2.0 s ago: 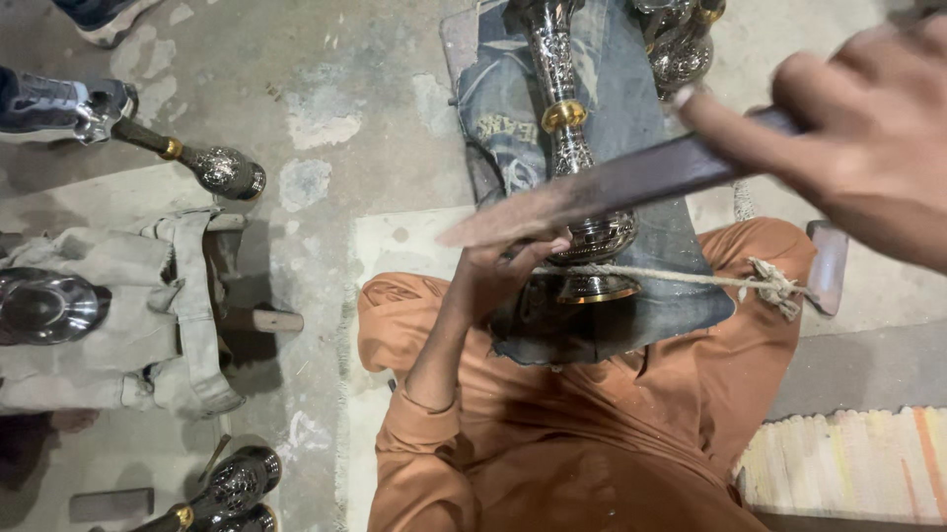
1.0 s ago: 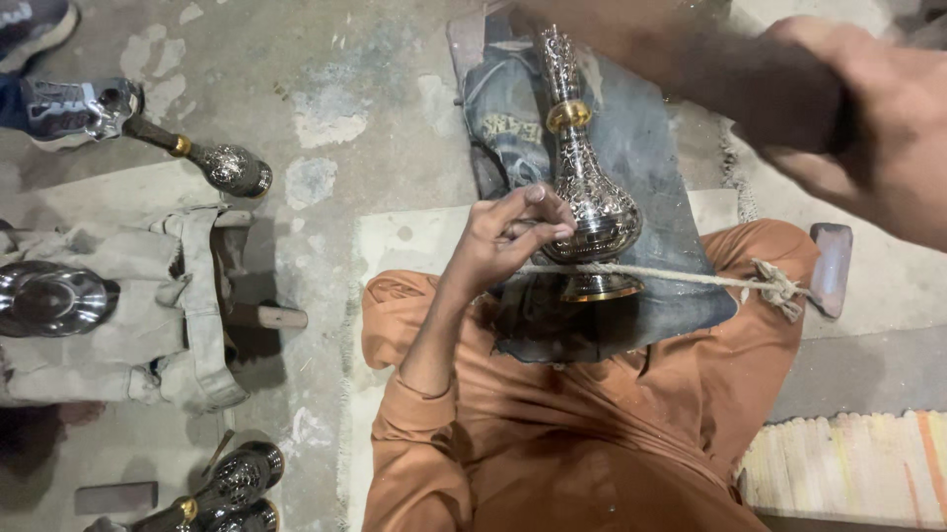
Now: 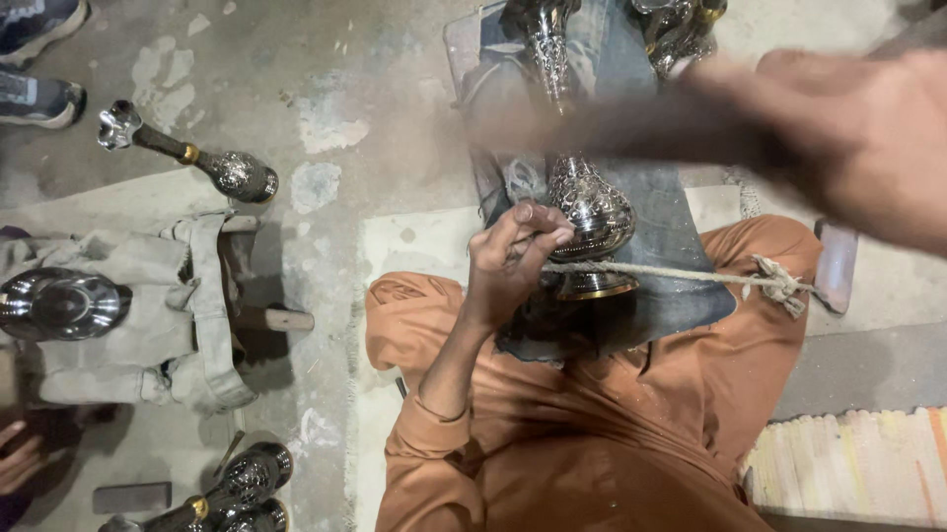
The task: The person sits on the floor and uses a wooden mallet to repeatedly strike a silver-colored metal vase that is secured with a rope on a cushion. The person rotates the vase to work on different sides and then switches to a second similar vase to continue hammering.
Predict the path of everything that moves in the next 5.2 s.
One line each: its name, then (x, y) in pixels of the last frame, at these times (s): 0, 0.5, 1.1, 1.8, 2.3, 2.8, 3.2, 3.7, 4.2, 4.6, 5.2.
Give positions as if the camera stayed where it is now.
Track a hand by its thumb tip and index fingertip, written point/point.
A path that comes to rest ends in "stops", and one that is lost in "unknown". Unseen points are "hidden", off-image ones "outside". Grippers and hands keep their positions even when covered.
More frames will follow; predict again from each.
long dark wooden mallet: (658, 126) (660, 152) (671, 162) (706, 127) (688, 139) (698, 126) (666, 127) (653, 158) (641, 121) (688, 169) (741, 69)
small reddish-brown chisel: (533, 223) (534, 232) (540, 237) (548, 209) (551, 212) (545, 222) (538, 222) (543, 230) (549, 227) (555, 220) (556, 208)
left hand: (561, 233)/(558, 226) (562, 236)/(558, 226) (565, 238)/(563, 224) (567, 227)/(570, 199) (567, 227)/(569, 210) (572, 231)/(565, 220) (567, 233)/(561, 224) (570, 236)/(563, 224) (566, 241)/(571, 229) (571, 239)/(571, 224) (570, 232)/(574, 212)
right hand: (748, 152)/(696, 64) (757, 153)/(687, 91) (773, 152)/(699, 90) (825, 113)/(764, 65) (822, 111)/(752, 74) (818, 113)/(770, 60) (765, 158)/(707, 81) (740, 163)/(675, 93) (741, 167)/(713, 83) (822, 157)/(754, 103) (757, 140)/(771, 65)

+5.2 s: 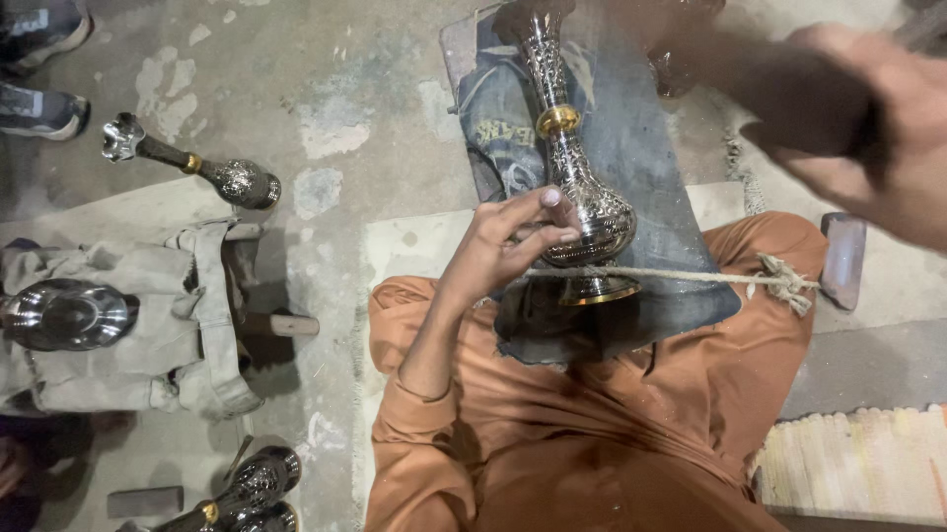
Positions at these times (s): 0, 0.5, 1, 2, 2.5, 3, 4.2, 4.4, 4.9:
long dark wooden mallet: (740, 66) (698, 126) (669, 146) (692, 152) (727, 108) (675, 146) (692, 158) (692, 165) (704, 151)
right hand: (758, 138)/(771, 62) (790, 101)/(773, 43) (737, 160)/(682, 73) (799, 181)/(768, 95) (825, 143)/(802, 70) (775, 164)/(738, 86) (772, 158)/(714, 95) (787, 172)/(728, 97) (799, 192)/(767, 89)

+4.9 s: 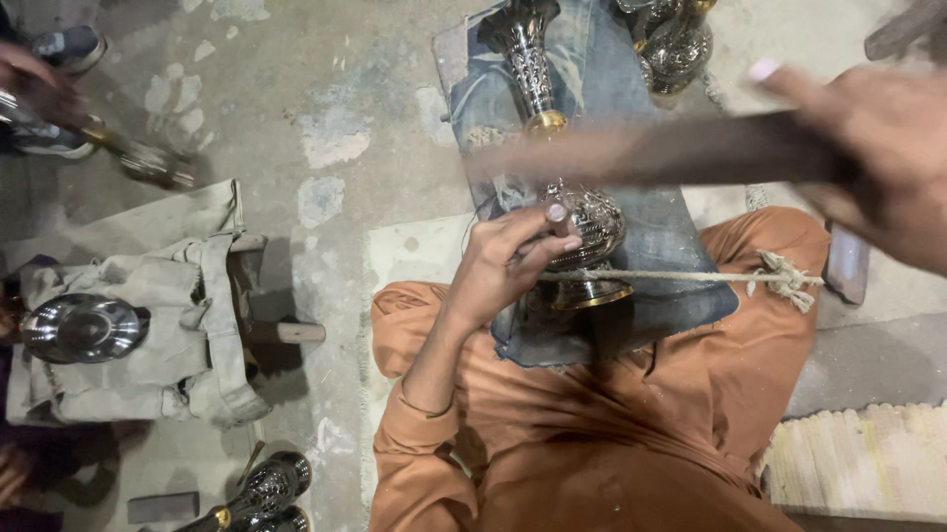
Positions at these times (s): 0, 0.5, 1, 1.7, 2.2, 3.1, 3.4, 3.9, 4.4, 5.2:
long dark wooden mallet: (695, 149) (756, 110) (704, 157) (722, 140) (689, 157) (727, 151) (703, 161) (859, 73) (734, 138) (743, 152)
small reddish-brown chisel: (559, 222) (572, 195) (564, 204) (564, 220) (565, 225) (579, 221) (577, 206) (582, 204) (599, 225) (590, 218)
left hand: (563, 243)/(575, 226) (580, 229)/(580, 181) (574, 227)/(570, 203) (576, 240)/(571, 215) (577, 243)/(574, 214) (571, 248)/(583, 215) (579, 233)/(578, 201) (584, 235)/(596, 179) (590, 245)/(599, 207) (586, 238)/(595, 202)
right hand: (794, 187)/(755, 86) (820, 161)/(841, 66) (797, 172)/(758, 96) (792, 168)/(778, 87) (777, 174)/(754, 96) (784, 194)/(787, 101) (817, 193)/(794, 116) (776, 164)/(815, 100) (837, 161)/(825, 79) (794, 175)/(799, 95)

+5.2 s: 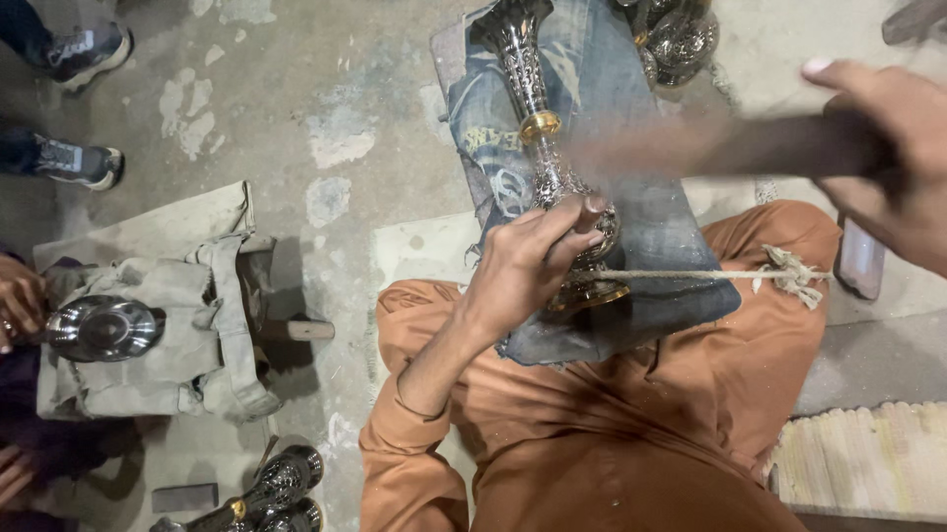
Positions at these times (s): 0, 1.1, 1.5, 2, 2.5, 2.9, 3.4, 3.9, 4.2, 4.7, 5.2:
long dark wooden mallet: (747, 146) (750, 166) (760, 154) (793, 98) (794, 125) (879, 21) (827, 42) (755, 129) (774, 83) (762, 114) (708, 110)
small reddish-brown chisel: (590, 216) (608, 200) (609, 196) (561, 153) (618, 165) (617, 157) (614, 167) (608, 166) (603, 171) (591, 175) (579, 176)
left hand: (587, 236)/(594, 200) (605, 232)/(622, 186) (607, 230)/(626, 172) (580, 194)/(581, 165) (619, 208)/(618, 142) (620, 200)/(621, 135) (617, 208)/(615, 150) (611, 207)/(611, 152) (603, 214)/(605, 160) (594, 217)/(595, 152) (585, 217)/(590, 164)
right hand: (801, 169)/(804, 87) (842, 199)/(845, 128) (835, 168)/(864, 103) (796, 217)/(827, 172) (813, 277)/(834, 237) (826, 178)/(879, 80) (818, 169)/(855, 57) (823, 199)/(789, 108) (818, 172)/(866, 29) (806, 190)/(777, 92) (792, 163)/(767, 63)

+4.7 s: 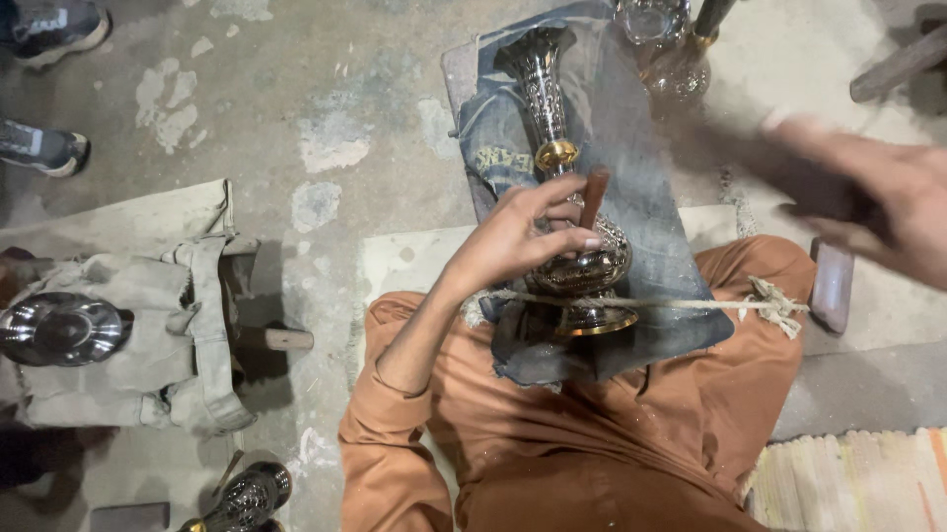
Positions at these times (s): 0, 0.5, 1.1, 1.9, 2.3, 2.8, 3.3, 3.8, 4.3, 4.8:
long dark wooden mallet: (755, 155) (705, 146) (745, 95) (678, 156) (658, 141) (691, 76) (727, 134) (735, 210) (728, 212) (771, 189)
small reddish-brown chisel: (593, 199) (581, 200) (570, 207) (557, 211) (550, 213) (546, 218) (499, 153) (511, 167) (516, 168) (586, 205)
left hand: (595, 241)/(597, 178) (585, 240)/(591, 189) (578, 243)/(587, 195) (564, 250)/(568, 227) (561, 246)/(568, 225) (559, 253)/(561, 236) (509, 171)/(514, 168) (544, 179)/(548, 162) (559, 185)/(522, 152) (597, 237)/(594, 206)
right hand: (791, 228)/(771, 136) (780, 202)/(762, 109) (765, 188)/(779, 75) (761, 189)/(700, 129) (764, 177)/(706, 102) (723, 164)/(715, 29) (767, 242)/(796, 134) (727, 308)/(749, 244) (719, 311)/(742, 256) (738, 293)/(762, 254)

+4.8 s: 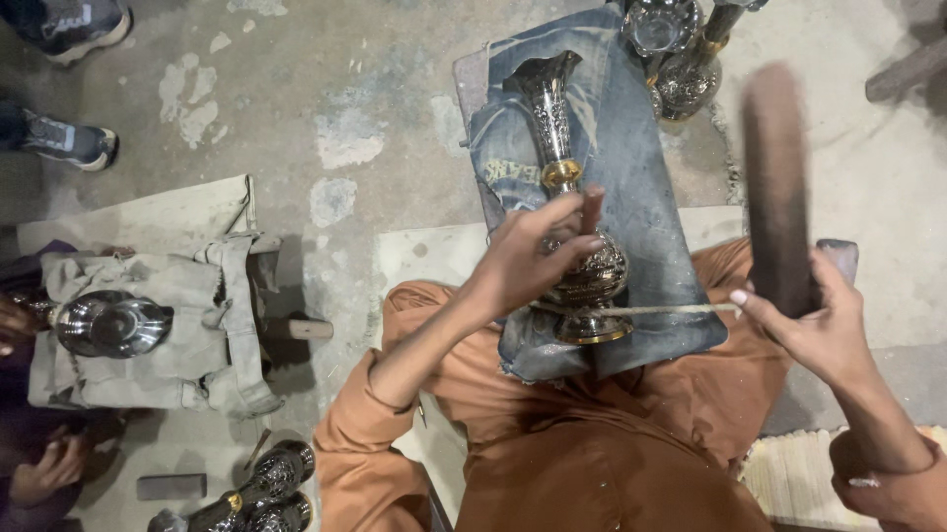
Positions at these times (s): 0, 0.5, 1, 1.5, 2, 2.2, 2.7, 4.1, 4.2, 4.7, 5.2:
long dark wooden mallet: (777, 192) (742, 215) (831, 160) (823, 130) (751, 208) (746, 207) (762, 184) (822, 96) (756, 159) (721, 195) (687, 199)
small reddish-brown chisel: (590, 214) (625, 218) (639, 216) (634, 218) (624, 220) (625, 224) (615, 225) (591, 232) (590, 232) (587, 238) (581, 242)
left hand: (600, 245)/(598, 215) (630, 254)/(643, 199) (632, 254)/(644, 211) (631, 257)/(629, 225) (627, 256)/(627, 214) (621, 260)/(622, 221) (612, 262)/(605, 236) (589, 266)/(598, 224) (588, 266)/(598, 228) (589, 270)/(596, 239) (583, 273)/(593, 245)
right hand: (740, 294)/(765, 256) (758, 308)/(786, 228) (817, 255)/(885, 176) (806, 257)/(861, 175) (803, 266)/(782, 189) (801, 271)/(773, 186) (800, 252)/(843, 146) (781, 225)/(813, 118) (770, 238)/(774, 144) (764, 246)/(733, 170) (775, 236)/(740, 161)

